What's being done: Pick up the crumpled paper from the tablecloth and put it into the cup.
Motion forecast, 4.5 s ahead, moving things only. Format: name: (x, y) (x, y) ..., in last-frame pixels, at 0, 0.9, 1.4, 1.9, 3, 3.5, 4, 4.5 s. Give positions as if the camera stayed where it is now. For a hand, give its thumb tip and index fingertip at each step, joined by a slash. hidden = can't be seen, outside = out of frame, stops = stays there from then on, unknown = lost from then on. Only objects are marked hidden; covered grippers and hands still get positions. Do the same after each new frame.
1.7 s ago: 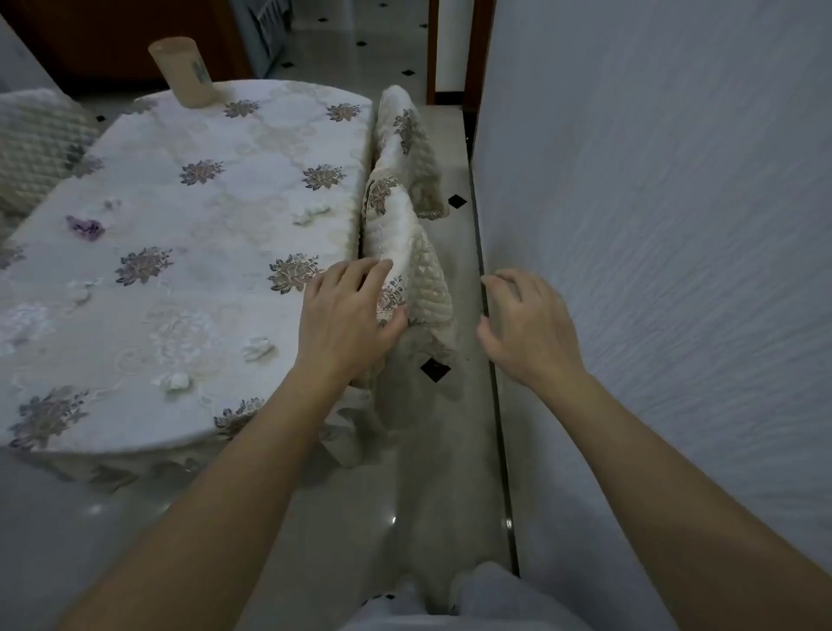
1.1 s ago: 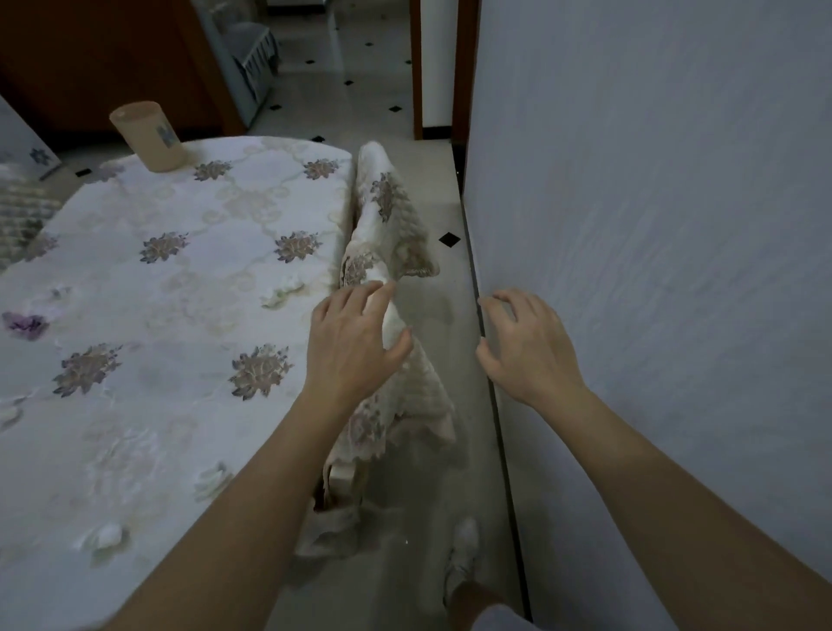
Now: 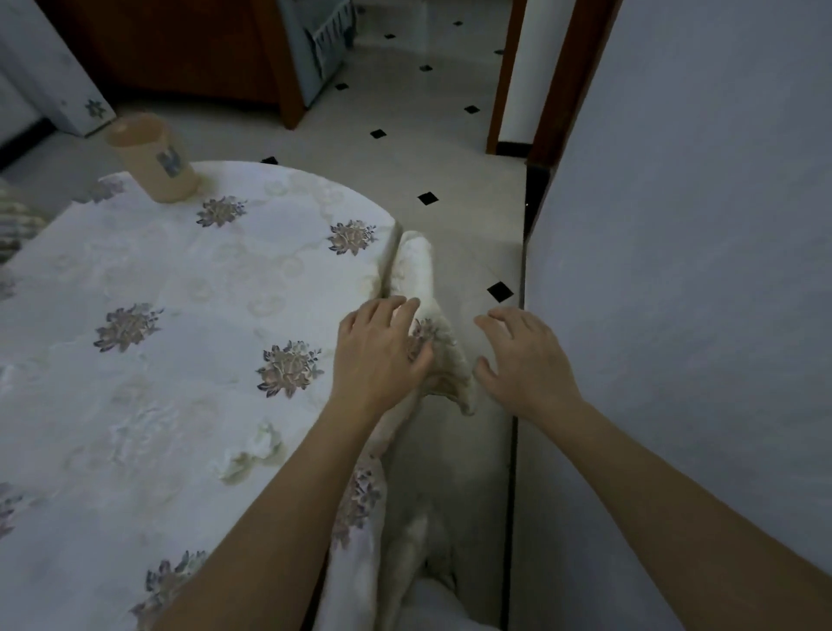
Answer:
crumpled white paper: (238, 464) (238, 464) (238, 464) (228, 458) (100, 488) (94, 402) (264, 260) (365, 178)
crumpled white paper ball: (266, 445) (266, 445) (266, 445) (256, 446) (148, 412) (157, 348) (319, 243) (411, 177)
left hand: (423, 342)/(410, 308) (244, 401)/(210, 402) (229, 482)/(195, 484) (231, 465)/(211, 455) (97, 483)/(102, 482) (101, 395)/(111, 395) (270, 256)/(275, 257) (368, 179)/(372, 183)
right hand: (486, 364)/(486, 330) (306, 335)/(285, 320) (272, 411)/(254, 401) (260, 458)/(246, 430) (135, 418)/(136, 407) (150, 355)/(160, 351) (304, 242)/(309, 236) (403, 173)/(409, 180)

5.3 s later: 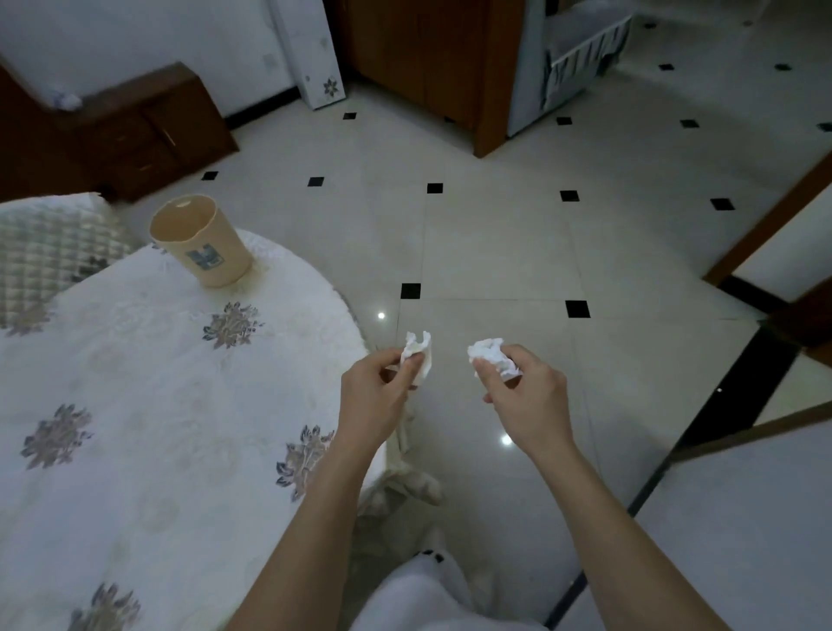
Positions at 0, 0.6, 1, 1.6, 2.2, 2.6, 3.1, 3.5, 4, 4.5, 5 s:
crumpled white paper: (417, 351) (460, 207) (415, 149) (348, 75) (253, 82) (162, 100) (100, 123) (148, 178) (165, 174) (181, 169) (181, 169)
crumpled white paper ball: (491, 356) (518, 204) (459, 145) (374, 69) (272, 83) (171, 96) (105, 150) (140, 194) (159, 196) (176, 198) (176, 198)
left hand: (417, 354)/(424, 366) (460, 213)/(465, 217) (416, 152)/(420, 163) (348, 86)/(354, 89) (257, 100)/(263, 101) (168, 116)/(177, 125) (109, 149)/(121, 159) (175, 209)/(161, 207) (184, 212)/(167, 227) (132, 179)/(112, 200) (61, 149)/(26, 164)
right hand: (479, 359)/(485, 367) (510, 206)/(513, 218) (452, 149)/(456, 156) (372, 71)/(379, 81) (272, 88)/(279, 93) (171, 100)/(177, 107) (111, 154)/(106, 164) (152, 198)/(141, 201) (166, 198)/(152, 212) (113, 183)/(86, 193) (47, 155)/(9, 157)

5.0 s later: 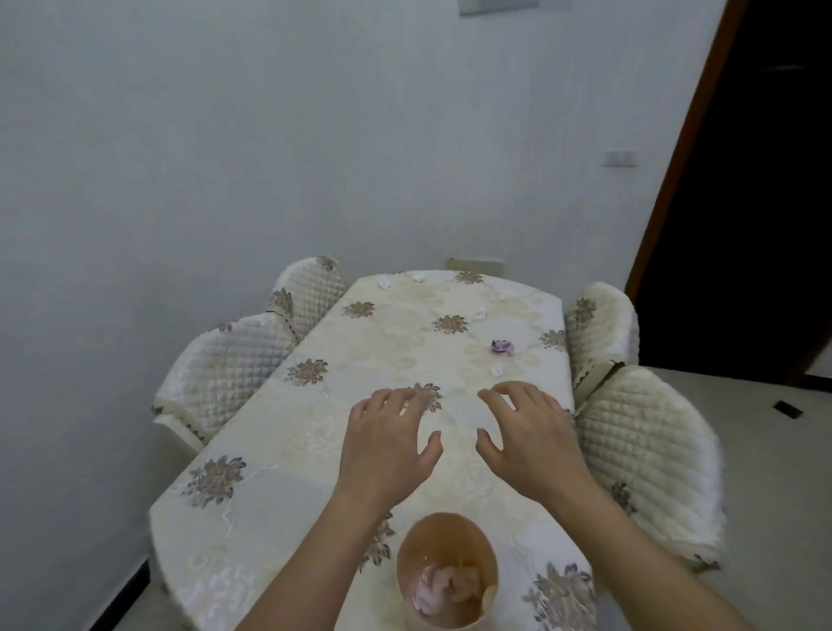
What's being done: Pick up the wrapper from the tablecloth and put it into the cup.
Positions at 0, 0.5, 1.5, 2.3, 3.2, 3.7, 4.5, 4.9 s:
left hand: (435, 435)/(425, 400) (589, 488)/(583, 452) outside outside/(811, 347) (702, 279)/(683, 274) (640, 275)/(622, 274) (551, 344)/(534, 346) (515, 355)/(501, 359)
right hand: (485, 437)/(488, 405) (692, 544)/(708, 514) outside outside (726, 284)/(718, 278) (648, 272)/(636, 267) (554, 320)/(539, 316) (522, 340)/(499, 332)

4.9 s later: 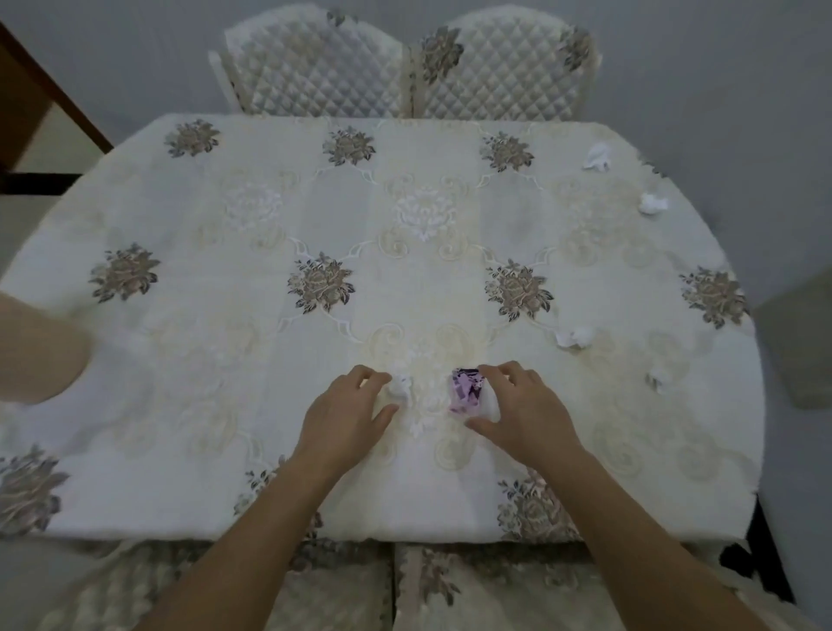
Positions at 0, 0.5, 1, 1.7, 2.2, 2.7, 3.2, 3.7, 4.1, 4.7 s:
small white paper scrap: (399, 388) (413, 387) (411, 374) (407, 396) (275, 492) outside outside hidden outside outside
purple wrapper: (467, 390) (461, 387) (462, 378) (511, 389) (387, 459) outside outside outside outside outside
left hand: (395, 405)/(389, 379) (412, 396)/(411, 380) (413, 374)/(411, 385) (420, 393)/(419, 419) (286, 491)/(296, 525) outside outside unknown
right hand: (465, 421)/(482, 369) (461, 410)/(469, 381) (457, 382)/(463, 387) (503, 394)/(524, 428) (383, 464)/(417, 492) outside outside outside outside outside

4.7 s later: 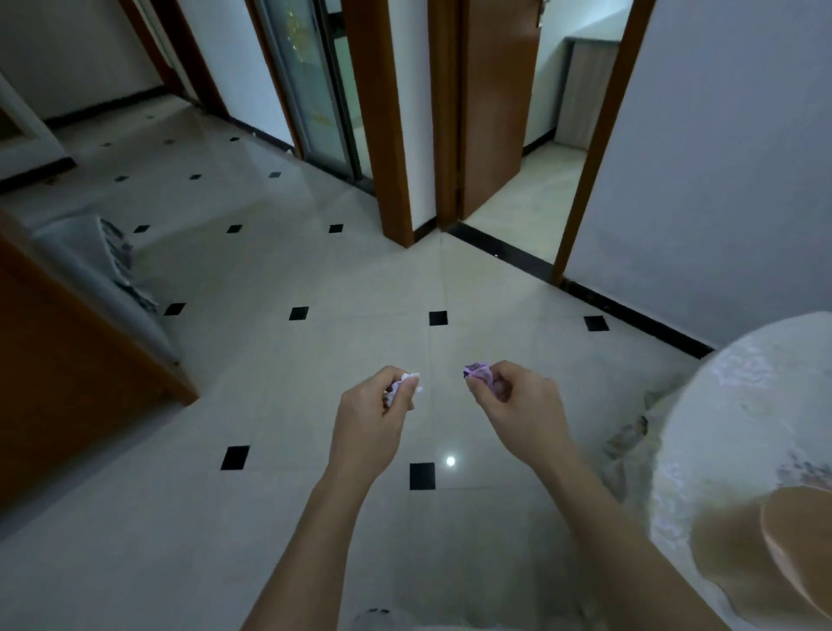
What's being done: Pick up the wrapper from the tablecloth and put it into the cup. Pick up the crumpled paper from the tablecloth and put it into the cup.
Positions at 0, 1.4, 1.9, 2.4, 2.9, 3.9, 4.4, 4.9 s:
small white paper scrap: (404, 385) (830, 467) outside hidden hidden hidden hidden hidden
purple wrapper: (480, 373) outside outside (810, 517) (810, 517) hidden hidden hidden
left hand: (413, 377)/(416, 398) outside/(815, 464) outside outside outside outside unknown
right hand: (475, 376)/(490, 404) outside outside outside outside outside unknown

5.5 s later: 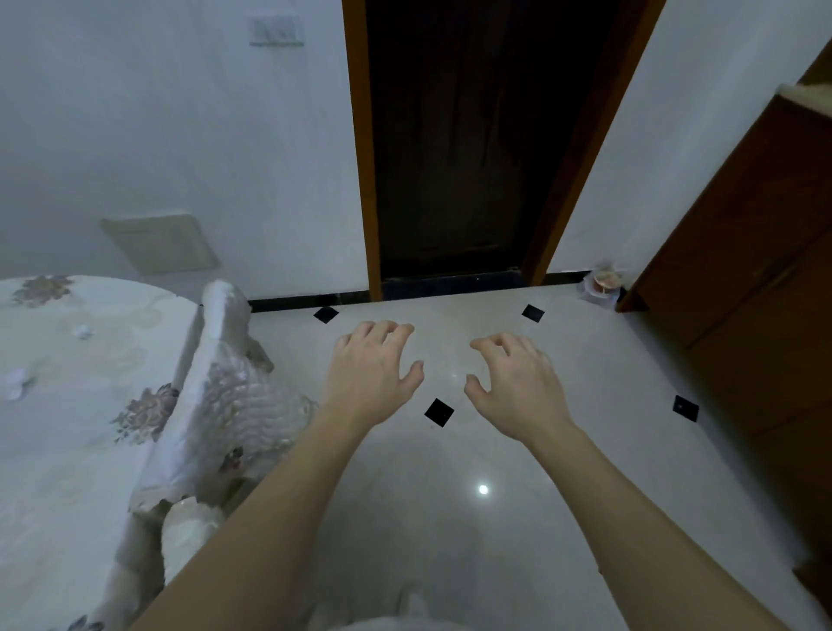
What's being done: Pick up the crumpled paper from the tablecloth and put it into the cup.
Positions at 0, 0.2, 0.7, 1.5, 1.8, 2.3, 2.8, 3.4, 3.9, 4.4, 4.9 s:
tiny white paper scrap: (82, 333) (82, 333) (82, 333) (82, 333) (82, 333) (82, 333) (82, 333) (82, 333) (78, 336) (73, 332) (17, 319)
crumpled white paper: (14, 384) (14, 384) (14, 384) (14, 384) (14, 384) (14, 384) (14, 384) (14, 384) (14, 384) (26, 376) outside
left hand: (419, 359)/(405, 327) (406, 309)/(393, 282) (369, 227)/(355, 213) (255, 199)/(233, 197) (184, 197)/(162, 198) (88, 237)/(66, 249) (40, 294)/(28, 319) (71, 321)/(61, 337) (89, 332)/(76, 339) (79, 330)/(76, 337) (17, 318)/(17, 325)
right hand: (471, 376)/(477, 346) (453, 330)/(459, 306) (405, 231)/(404, 216) (296, 188)/(287, 182) (229, 183)/(218, 178) (129, 205)/(117, 202) (32, 254)/(20, 267) (23, 320)/(10, 335) (19, 365)/outside (30, 368)/(23, 369) outside

